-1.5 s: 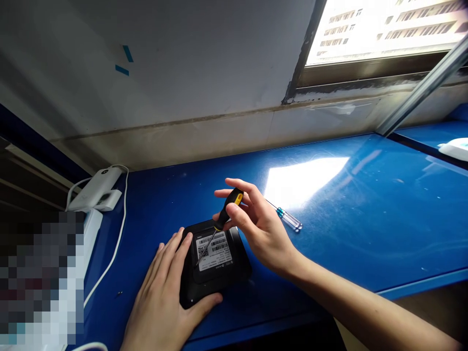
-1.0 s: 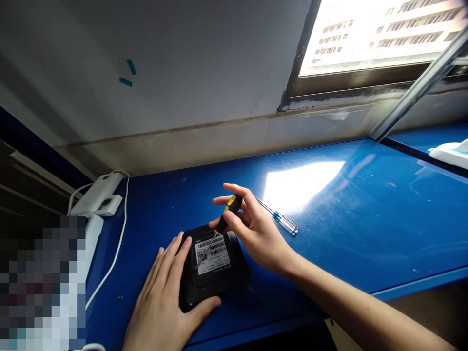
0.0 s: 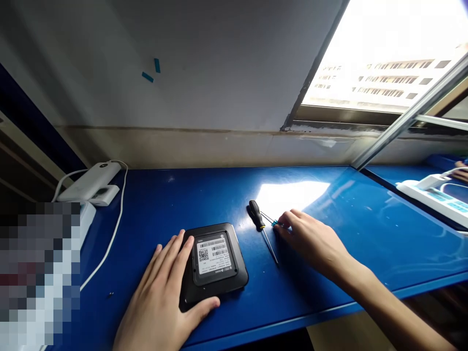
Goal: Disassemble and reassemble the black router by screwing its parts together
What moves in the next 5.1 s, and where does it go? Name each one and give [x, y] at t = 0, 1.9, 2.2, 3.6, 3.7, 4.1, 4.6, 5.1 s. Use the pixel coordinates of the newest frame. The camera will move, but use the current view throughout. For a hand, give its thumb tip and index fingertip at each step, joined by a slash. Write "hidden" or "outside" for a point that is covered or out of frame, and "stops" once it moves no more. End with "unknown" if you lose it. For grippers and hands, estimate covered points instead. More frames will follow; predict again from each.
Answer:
clear blue-handled screwdriver: [276, 223] [284, 269] [287, 280] [273, 238] [271, 237] [263, 234] [277, 250] [270, 225]
left hand: [208, 287]/[190, 235] [212, 297]/[193, 241] [211, 298]/[193, 242] [214, 300]/[194, 243] [213, 301]/[194, 243] [213, 302]/[193, 241] [207, 293]/[193, 241] [212, 296]/[192, 244]
right hand: [280, 226]/[284, 228] [300, 270]/[284, 265] [302, 282]/[286, 275] [292, 235]/[275, 236] unknown

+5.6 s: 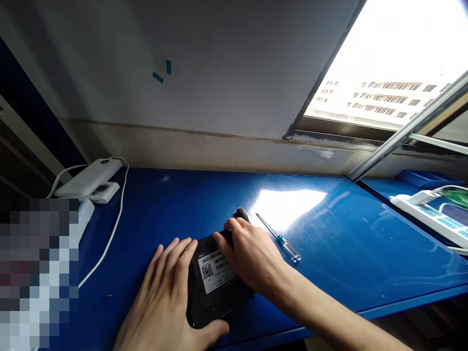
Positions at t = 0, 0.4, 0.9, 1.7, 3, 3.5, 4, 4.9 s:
black router cover with label and metal plate: [217, 275] [215, 279] [215, 279] [216, 279] [212, 281] [235, 257] [248, 236] [234, 218]
router shell with green circuit board: hidden hidden hidden hidden hidden [183, 283] [168, 302] [168, 302]
left hand: [203, 304]/[197, 245] [200, 305]/[199, 247] [201, 306]/[199, 244] [207, 319]/[200, 246] [195, 321]/[186, 241] [178, 312]/[170, 234] [189, 309]/[176, 220] [242, 250]/[232, 183]
right hand: [216, 231]/[225, 234] [211, 229]/[216, 232] [214, 229]/[212, 233] [208, 226]/[222, 242] [235, 335]/[209, 233] [256, 295]/[240, 215] [264, 268]/[247, 200] [234, 264]/[228, 189]

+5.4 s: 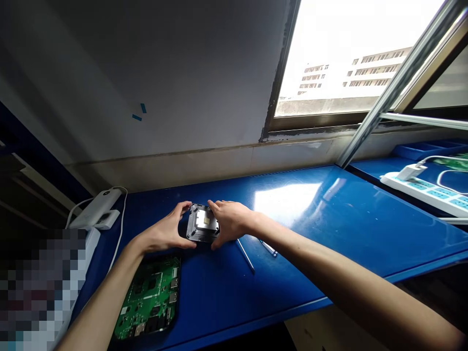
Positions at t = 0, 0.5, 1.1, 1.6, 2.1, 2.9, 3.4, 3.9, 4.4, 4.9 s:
black and yellow screwdriver: [245, 254] [245, 254] [245, 254] [245, 254] [245, 254] [235, 223] [234, 230] [231, 231] [226, 228] [221, 234]
black router cover with label and metal plate: [204, 223] [201, 224] [200, 226] [205, 226] [217, 268] [214, 278] stops
left hand: [196, 222]/[197, 209] [195, 247]/[195, 196] [195, 223]/[195, 211] [194, 246]/[184, 198] [178, 283]/[170, 229] [207, 316]/[200, 250] [209, 326]/[199, 252] unknown
right hand: [214, 251]/[205, 205] [213, 247]/[204, 202] [211, 247]/[201, 205] [214, 247]/[203, 208] [236, 305]/[212, 237] [230, 220]/[225, 203] [233, 227]/[232, 202] [236, 229]/[227, 207] [220, 218]/[221, 207] [229, 225]/[215, 215]

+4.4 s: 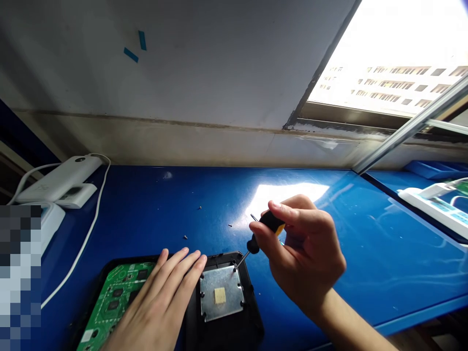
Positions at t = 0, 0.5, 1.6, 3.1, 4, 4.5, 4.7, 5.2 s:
black and yellow screwdriver: [258, 239] [252, 249] [260, 256] [257, 246] [261, 253] [261, 250] [268, 250] [266, 250]
small black screw: [234, 270] [235, 272] [242, 276] [250, 272] stops
left hand: [207, 341]/[205, 259] [203, 346]/[205, 262] [195, 341]/[206, 266] stops
right hand: [251, 224]/[268, 211] [274, 241]/[266, 227] [291, 260]/[275, 243] [267, 231]/[253, 236] [279, 234]/[263, 245] [290, 237]/[267, 234] [278, 258]/[262, 231] [264, 256]/[264, 244]

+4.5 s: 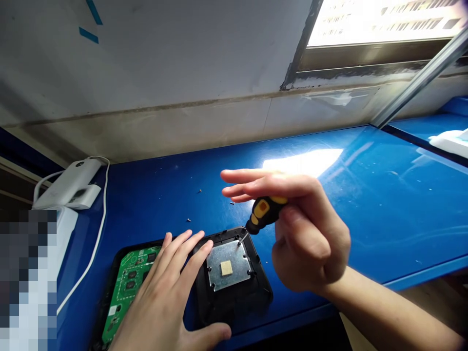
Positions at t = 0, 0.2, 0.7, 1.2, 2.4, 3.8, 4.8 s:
black and yellow screwdriver: [256, 220] [259, 219] [255, 219] [248, 222] [249, 193] [264, 218] [259, 228]
small black screw: [239, 245] [240, 245] [238, 244] [238, 244] [232, 218] [219, 228] [219, 228]
left hand: [213, 306]/[213, 245] [212, 307]/[211, 245] [211, 306]/[211, 244] [211, 306]/[212, 244] [206, 303]/[213, 244] [217, 298]/[209, 237] [218, 310]/[212, 239]
right hand: [279, 199]/[247, 199] [257, 222]/[242, 196] [244, 222]/[242, 210] [252, 205]/[247, 194] [255, 185]/[254, 168] [253, 210]/[244, 202] [254, 216]/[242, 205]

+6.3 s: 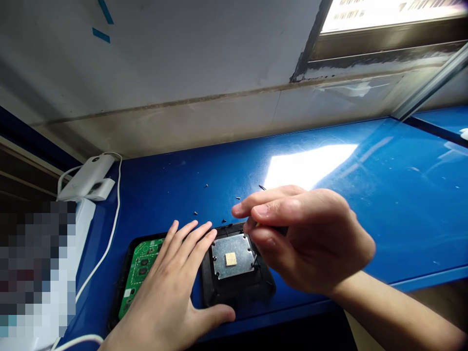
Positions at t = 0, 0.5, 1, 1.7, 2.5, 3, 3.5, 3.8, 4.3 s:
black and yellow screwdriver: [266, 232] [273, 234] [250, 251] [254, 240] [257, 240] [257, 236] [262, 236] [256, 237] [264, 230]
right hand: [248, 227]/[257, 224] [250, 257]/[259, 232] [230, 254]/[260, 243] [253, 222]/[245, 242] [247, 225]/[238, 227] [267, 219]/[245, 209] [273, 209]/[249, 208] [253, 219]/[248, 216] [286, 201]/[253, 200]

